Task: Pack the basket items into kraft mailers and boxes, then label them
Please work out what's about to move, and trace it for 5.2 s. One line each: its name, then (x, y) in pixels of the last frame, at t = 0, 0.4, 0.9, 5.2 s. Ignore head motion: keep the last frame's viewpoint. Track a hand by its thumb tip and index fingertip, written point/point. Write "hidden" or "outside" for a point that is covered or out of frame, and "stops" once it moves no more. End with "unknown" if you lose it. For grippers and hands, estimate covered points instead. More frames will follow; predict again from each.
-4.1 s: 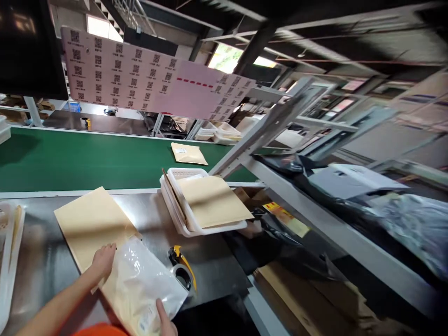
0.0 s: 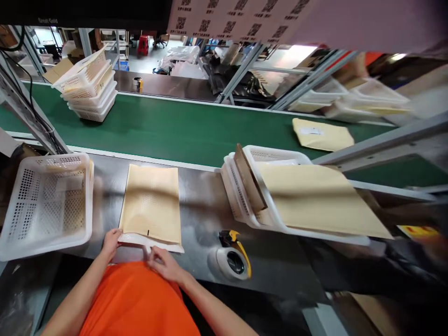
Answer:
kraft padded mailer: (152, 205) (152, 204) (152, 202) (133, 177)
white adhesive backing strip: (164, 242) (196, 239) (188, 228) hidden
left hand: (123, 228)/(123, 232) (116, 243)/(130, 233) (120, 236)/(125, 237) unknown

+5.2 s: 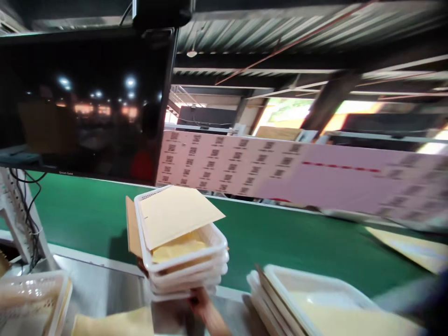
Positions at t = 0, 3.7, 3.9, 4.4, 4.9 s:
kraft padded mailer: (115, 325) hidden outside outside outside
small printed label: hidden (12, 313) (22, 316) outside hidden

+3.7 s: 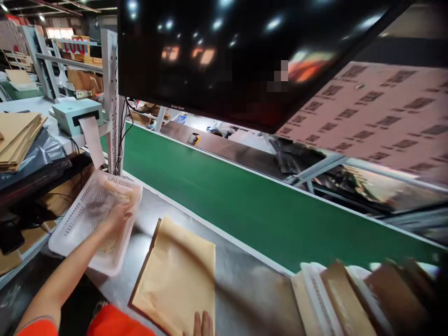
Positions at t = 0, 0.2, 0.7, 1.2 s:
kraft padded mailer: hidden (176, 282) (183, 269) (183, 269)
small printed label: (120, 194) (120, 199) (172, 311) outside
left hand: (131, 220)/(134, 212) (122, 215)/(124, 210) unknown

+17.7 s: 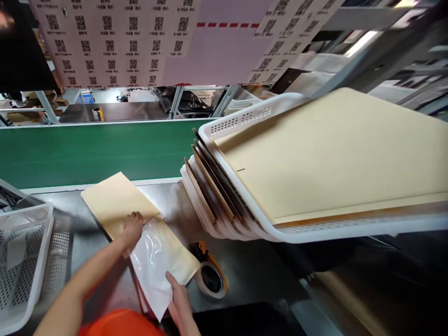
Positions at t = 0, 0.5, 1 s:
kraft padded mailer: (120, 205) (128, 223) (130, 237)
left hand: (138, 227)/(140, 220) (142, 244)/(148, 235) (128, 279)/(135, 262)

